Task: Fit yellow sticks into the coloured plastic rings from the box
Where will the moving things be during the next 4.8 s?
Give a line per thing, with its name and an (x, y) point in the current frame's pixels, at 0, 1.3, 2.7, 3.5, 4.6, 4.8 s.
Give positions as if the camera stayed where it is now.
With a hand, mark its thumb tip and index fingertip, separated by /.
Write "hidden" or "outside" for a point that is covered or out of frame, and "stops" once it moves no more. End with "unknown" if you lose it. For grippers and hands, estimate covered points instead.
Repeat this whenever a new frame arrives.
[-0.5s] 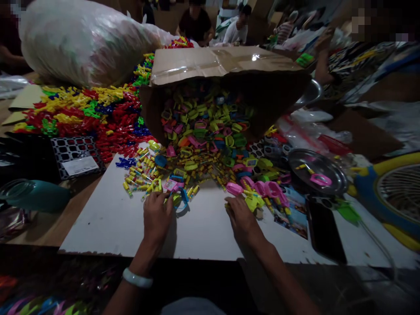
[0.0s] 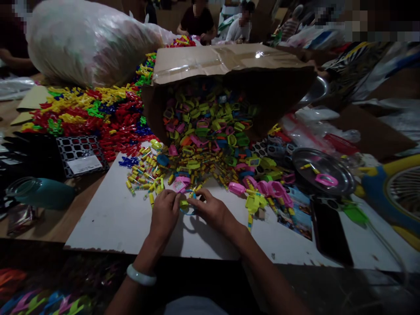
blue plastic ring: (191, 200) (204, 219) (203, 217) (195, 210) stops
yellow stick: (199, 196) hidden hidden hidden (209, 219) (210, 221)
left hand: (179, 194)/(181, 196) (194, 212)/(200, 205) (206, 216)/(197, 209) (199, 210)/(198, 217) (199, 213)/(201, 215) (200, 211)/(203, 211)
right hand: (199, 206)/(186, 200) (212, 221)/(209, 227) (211, 217)/(214, 222) (202, 224)/(202, 227) (200, 218)/(202, 215) (202, 219)/(202, 218)

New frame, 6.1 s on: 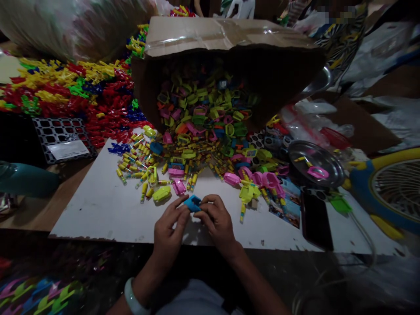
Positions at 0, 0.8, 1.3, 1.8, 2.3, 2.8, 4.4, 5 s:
blue plastic ring: (193, 203) (191, 212) (192, 217) (233, 178) (241, 166) (241, 166) hidden hidden
yellow stick: (203, 210) (202, 211) (201, 217) (245, 181) hidden hidden hidden hidden
pink plastic ring: (179, 186) (179, 186) (179, 186) (179, 186) (179, 185) (189, 191) hidden (191, 211)
yellow stick: hidden hidden hidden hidden (199, 181) (197, 199) hidden hidden
left hand: (188, 215)/(194, 208) (190, 206)/(192, 204) (191, 207)/(192, 208) (179, 192)/(179, 191) (183, 190)/(181, 190) (188, 191)/(189, 198) (198, 139)/(195, 142) (193, 189)/(184, 197)
right hand: (201, 208)/(199, 212) (203, 216)/(198, 208) (199, 220)/(195, 210) (236, 188)/(235, 184) (201, 184)/(200, 183) (194, 205)/(192, 197) unknown

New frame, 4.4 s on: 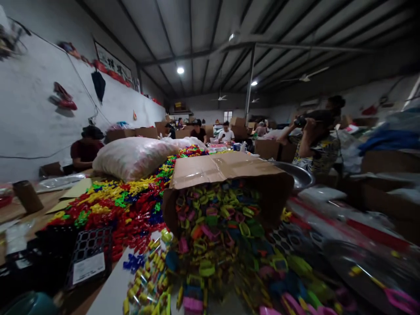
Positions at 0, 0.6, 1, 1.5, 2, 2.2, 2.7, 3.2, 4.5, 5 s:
pink plastic ring: hidden outside outside (277, 297) hidden hidden hidden hidden hidden hidden
lime green plastic ring: outside outside outside outside outside outside outside outside (260, 297) (260, 297)
pink plastic ring: (193, 305) (193, 305) (193, 305) (193, 305) (193, 305) (193, 305) (193, 305) (193, 305) (193, 310) outside
left hand: (216, 255)/(213, 255) outside outside outside outside outside outside outside outside outside

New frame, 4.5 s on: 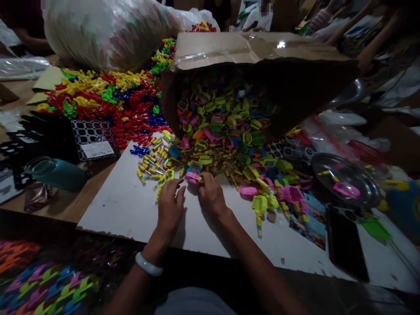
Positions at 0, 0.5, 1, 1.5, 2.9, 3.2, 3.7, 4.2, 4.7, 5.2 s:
pink plastic ring: (192, 177) (197, 195) (202, 209) (202, 215) (243, 180) stops
yellow stick: (200, 179) (215, 193) (215, 206) (212, 213) (240, 195) stops
blue plastic ring: (194, 170) (194, 170) (194, 170) (194, 170) (205, 196) (203, 200) (207, 209) (207, 213) (206, 220) (205, 225)
yellow stick: hidden hidden hidden hidden (215, 190) (217, 206) (216, 204) (216, 205) (215, 213) (214, 226)
left hand: (183, 185)/(184, 179) (193, 192)/(195, 188) (200, 201)/(200, 207) (201, 206)/(200, 216) (206, 202)/(205, 201) (199, 197)/(201, 193) (203, 202)/(209, 200) (205, 202)/(208, 214) (207, 205)/(203, 221) (210, 212)/(206, 228)
right hand: (202, 183)/(198, 178) (205, 197)/(206, 192) (213, 209)/(207, 204) (211, 217)/(203, 209) (211, 189)/(213, 193) (211, 204)/(208, 204) (215, 206)/(208, 200) (217, 207)/(210, 199) (213, 223)/(208, 208) (210, 224)/(213, 225)

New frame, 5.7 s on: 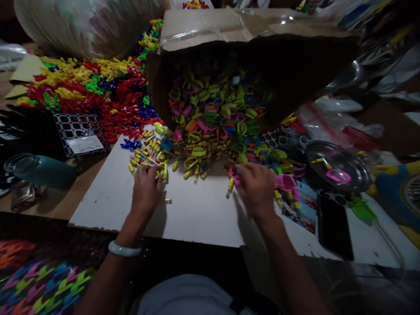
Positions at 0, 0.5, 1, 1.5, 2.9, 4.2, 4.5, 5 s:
blue plastic ring: (221, 195) (244, 174) stops
yellow stick: (231, 194) (255, 171) (255, 171) (255, 171) hidden hidden hidden hidden
lime green plastic ring: (163, 172) (168, 173) (196, 192) (195, 203) (247, 167) (266, 138) stops
yellow stick: hidden (207, 180) (206, 193) (203, 199) (259, 173) (267, 151) stops
left hand: (161, 175)/(162, 169) (165, 168)/(168, 168) (192, 192)/(196, 183) (193, 196)/(195, 204) (180, 177)/(181, 177) (190, 190)/(195, 189) (193, 193)/(196, 200) (194, 198)/(191, 207)
right hand: (238, 173)/(234, 165) (207, 181)/(204, 178) (200, 196)/(199, 193) (204, 201)/(197, 196) (246, 174)/(248, 166) (206, 196)/(203, 193) (204, 198)/(200, 195) (204, 203)/(198, 199)

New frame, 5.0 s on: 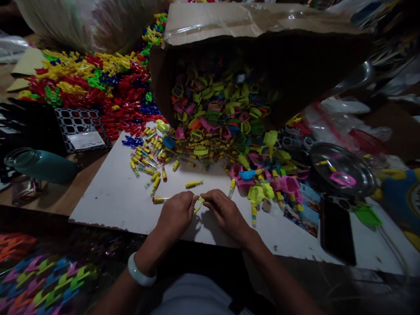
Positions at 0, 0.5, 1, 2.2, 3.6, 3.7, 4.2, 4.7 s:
lime green plastic ring: (198, 205) (197, 214) (221, 175) hidden hidden hidden hidden hidden
yellow stick: (205, 201) (220, 185) (231, 172) hidden hidden hidden hidden hidden
bunch of yellow sticks: hidden hidden hidden (178, 204) (207, 183) (202, 186) (207, 190) (199, 207)
blue plastic ring: (169, 143) (169, 143) (169, 143) (169, 143) (174, 154) (184, 170) (190, 180) (194, 195)
left hand: (195, 197)/(192, 206) (198, 201)/(194, 216) (153, 168)/(140, 158) (168, 186)/(166, 180) (179, 160)/(173, 148) (184, 171)/(178, 162) (183, 186)/(187, 183) (194, 187)/(197, 194)
right hand: (206, 203)/(200, 199) (201, 213)/(199, 216) (237, 173)/(230, 169) (184, 201)/(182, 203) (197, 185)/(198, 179) (193, 185)/(191, 173) (203, 187)/(195, 178) (197, 201)/(190, 193)

